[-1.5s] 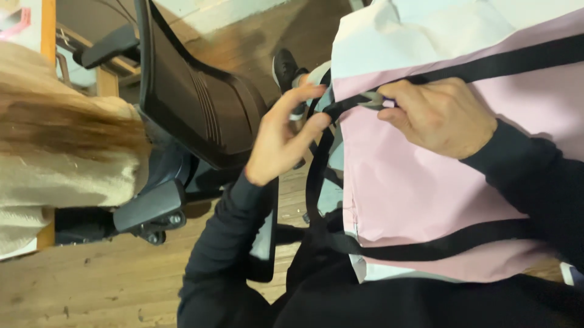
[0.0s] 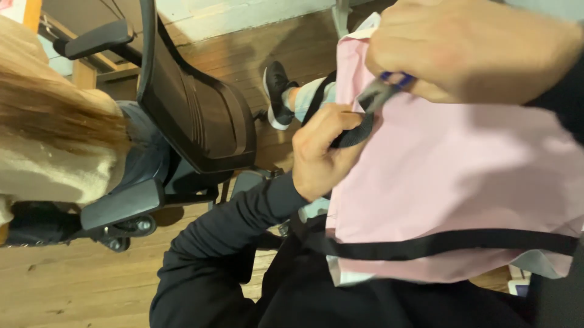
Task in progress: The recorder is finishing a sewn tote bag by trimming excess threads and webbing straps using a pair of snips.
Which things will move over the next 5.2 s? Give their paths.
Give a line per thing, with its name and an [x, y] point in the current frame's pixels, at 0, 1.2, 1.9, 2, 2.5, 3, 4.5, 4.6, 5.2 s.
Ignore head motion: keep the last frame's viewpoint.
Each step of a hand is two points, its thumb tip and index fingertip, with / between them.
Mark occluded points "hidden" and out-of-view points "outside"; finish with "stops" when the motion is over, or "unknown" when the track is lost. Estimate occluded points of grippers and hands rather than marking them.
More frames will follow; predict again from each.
pink and white tote bag with black straps: [447, 155] [463, 154] [464, 162] [466, 157] [463, 158] [460, 157] [461, 166] [465, 166] [455, 160]
blue-handled thread snips: [388, 86] [478, 205] outside [566, 178] [471, 152] [440, 159] [450, 153] [454, 143] [440, 136]
left hand: [371, 136]/[359, 124] [382, 158]/[402, 131] [392, 164]/[403, 135] [394, 162]/[403, 132] [400, 155]/[403, 132] [404, 158]/[403, 129] [396, 150]/[399, 123] [401, 150]/[402, 121] [377, 132]/[377, 121]
right hand: [404, 109]/[392, 89] [431, 158]/[461, 183] [482, 191]/[482, 176] [479, 184]/[494, 178] [461, 173]/[464, 155] [426, 180]/[456, 171] [426, 134]/[425, 109] [421, 126]/[421, 111] [409, 119]/[409, 111]

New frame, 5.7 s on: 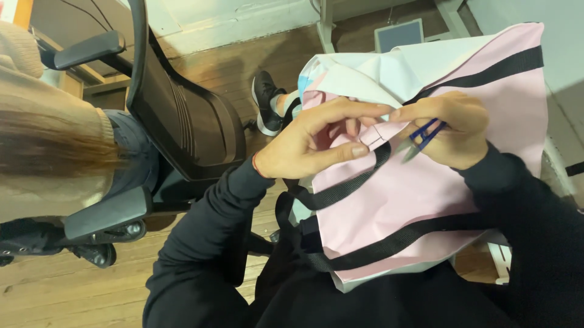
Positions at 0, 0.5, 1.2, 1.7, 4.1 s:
pink and white tote bag with black straps: [422, 157] [426, 156] [423, 157] [422, 157] [395, 183]
blue-handled thread snips: [422, 138] [448, 109] [421, 145] [417, 140] hidden
left hand: [363, 149]/[381, 108] [381, 147]/[389, 121] [396, 156]/[398, 119] [396, 156]/[398, 119] [323, 223]/[326, 224]
right hand: [393, 124]/[397, 117] [439, 116]/[430, 104] [409, 158]/[435, 133] [414, 149]/[435, 134] unknown

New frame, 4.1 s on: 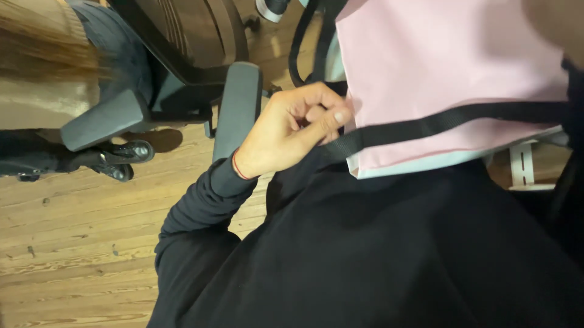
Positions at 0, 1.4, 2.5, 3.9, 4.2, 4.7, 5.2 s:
pink and white tote bag with black straps: [452, 59] [450, 59] [442, 63] [437, 62] [440, 61] [451, 54] [458, 49]
blue-handled thread snips: hidden [410, 121] [395, 132] [394, 122] [392, 123] [387, 129] [384, 127]
left hand: [345, 120]/[348, 122] [356, 143]/[364, 130] [360, 158]/[368, 139] [342, 126]/[343, 114] [336, 130]/[347, 117] [344, 123]/[352, 110] [347, 120]/[351, 111]

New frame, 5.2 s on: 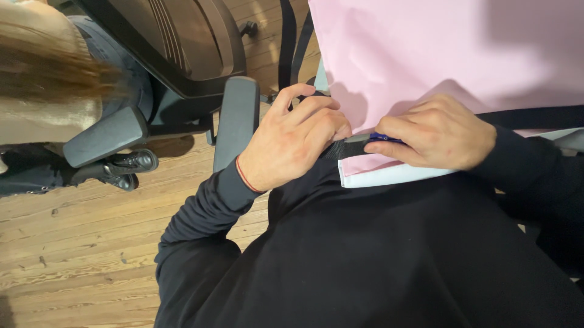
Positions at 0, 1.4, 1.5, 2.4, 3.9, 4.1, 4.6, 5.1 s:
pink and white tote bag with black straps: [443, 66] [439, 66] [440, 66] [455, 26] [444, 55] [448, 55] [438, 56] [447, 50]
blue-handled thread snips: [376, 138] [400, 112] [381, 121] [410, 42] [374, 128] [363, 123] [380, 94] [329, 99]
left hand: [338, 136]/[340, 128] [318, 139]/[311, 119] [329, 172]/[321, 149] [321, 90]/[312, 78] [326, 127]/[327, 124] [328, 131]/[330, 130] [166, 51]/[173, 54] [331, 160]/[321, 129]
right hand: [375, 153]/[394, 138] [383, 133]/[389, 103] [374, 134]/[359, 98] [379, 103]/[414, 66] [381, 133]/[399, 111] [366, 136]/[387, 109] [385, 117]/[408, 96] [352, 122]/[330, 88]

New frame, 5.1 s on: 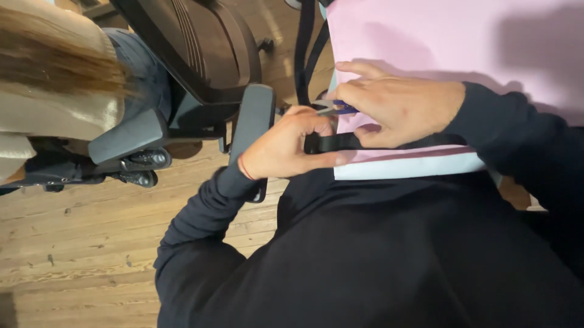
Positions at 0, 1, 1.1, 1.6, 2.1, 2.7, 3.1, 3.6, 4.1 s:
pink and white tote bag with black straps: [452, 66] [498, 40] [492, 44] [488, 49] [486, 51] [489, 47] [495, 49] [493, 54] [488, 66]
blue-handled thread snips: [339, 108] [441, 191] [441, 192] [443, 197] [439, 188] [511, 184] [455, 194] outside [532, 185]
left hand: [340, 166]/[331, 136] [401, 152]/[420, 134] [397, 146]/[413, 129] [396, 142]/[411, 112] [401, 137]/[395, 127] [417, 111]/[414, 106] [433, 112]/[436, 112] [438, 137]/[438, 131] [459, 155]/[456, 146]
right hand: [361, 130]/[341, 98] [450, 139]/[462, 154] [450, 140]/[462, 155] [451, 140]/[462, 159] [444, 144]/[462, 148] [449, 129]/[494, 141] [469, 154]/[483, 165] [572, 147]/outside [530, 212]/outside

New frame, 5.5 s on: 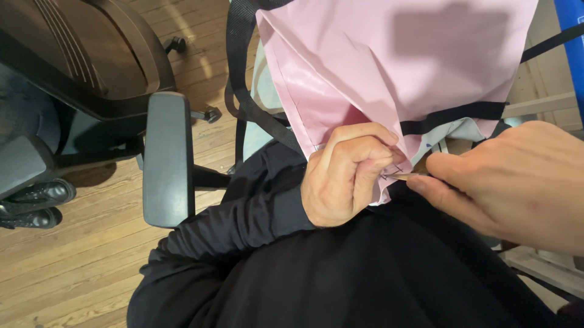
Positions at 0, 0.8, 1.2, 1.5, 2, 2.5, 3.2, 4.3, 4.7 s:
pink and white tote bag with black straps: [391, 64] [383, 53] [379, 57] [388, 21] [396, 39] [390, 59] [383, 48] [330, 70] [332, 62]
blue-handled thread snips: [415, 177] [443, 117] [435, 118] [467, 86] [443, 138] [420, 190] [312, 80] [275, 57] [281, 68]
left hand: [383, 149]/[379, 144] [128, 74]/[118, 45] [249, 36]/outside outside [280, 13]/outside [231, 90]/[230, 91] [271, 110]/[241, 93] [143, 66]/[129, 30] [240, 101]/[239, 89]
right hand: [423, 192]/[462, 188] [418, 128]/[421, 144] [411, 130]/[420, 141] [451, 100]/[444, 93] [474, 121]/[463, 116] [411, 210]/[418, 197] [298, 103]/[288, 45] [277, 73]/[269, 44] [280, 85]/[286, 62]

